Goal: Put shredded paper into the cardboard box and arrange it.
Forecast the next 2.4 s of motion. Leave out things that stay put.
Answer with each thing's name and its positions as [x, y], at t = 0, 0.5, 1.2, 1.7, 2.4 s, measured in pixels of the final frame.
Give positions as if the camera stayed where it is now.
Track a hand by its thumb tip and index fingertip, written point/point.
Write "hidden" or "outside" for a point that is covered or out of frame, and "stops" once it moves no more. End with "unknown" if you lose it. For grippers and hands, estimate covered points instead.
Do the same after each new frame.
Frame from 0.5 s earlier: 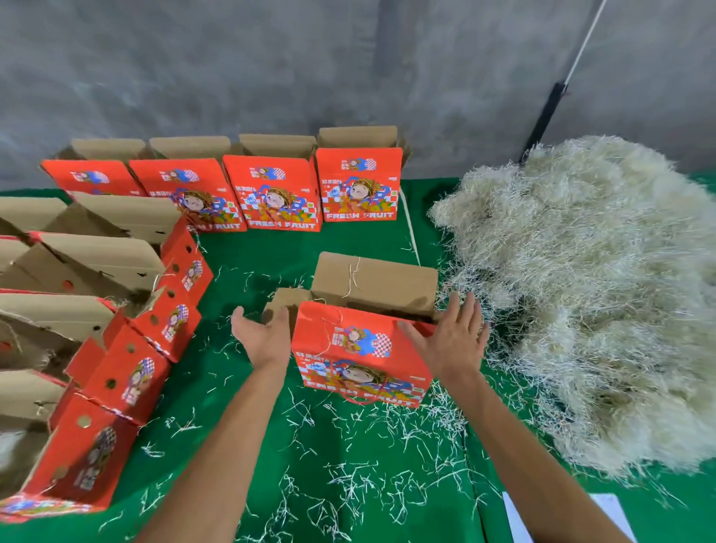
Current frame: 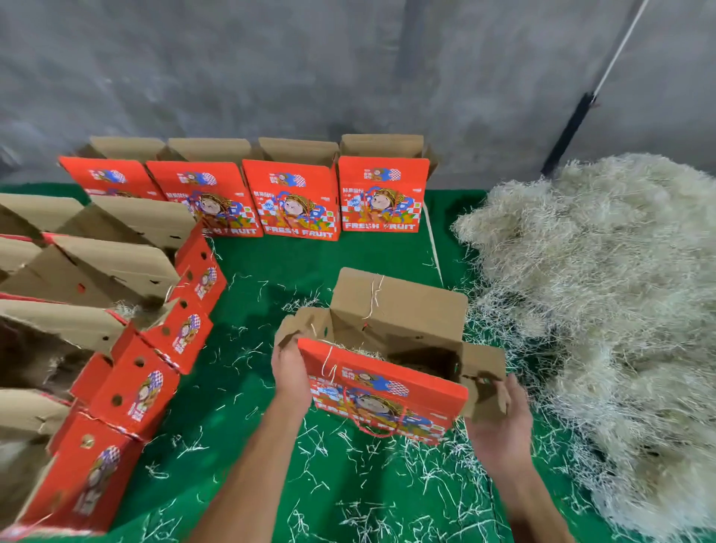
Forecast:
red cardboard fruit box: [386, 364] [333, 312] [246, 261] [224, 255] [192, 253]
left hand: [307, 337]/[309, 334] [272, 281]/[278, 278] [200, 235]/[201, 242] [206, 224]/[207, 230] [195, 231]/[197, 237]
right hand: [506, 377]/[475, 367] [390, 303]/[396, 289] [296, 267]/[292, 247] [271, 251]/[269, 241] [225, 248]/[227, 240]

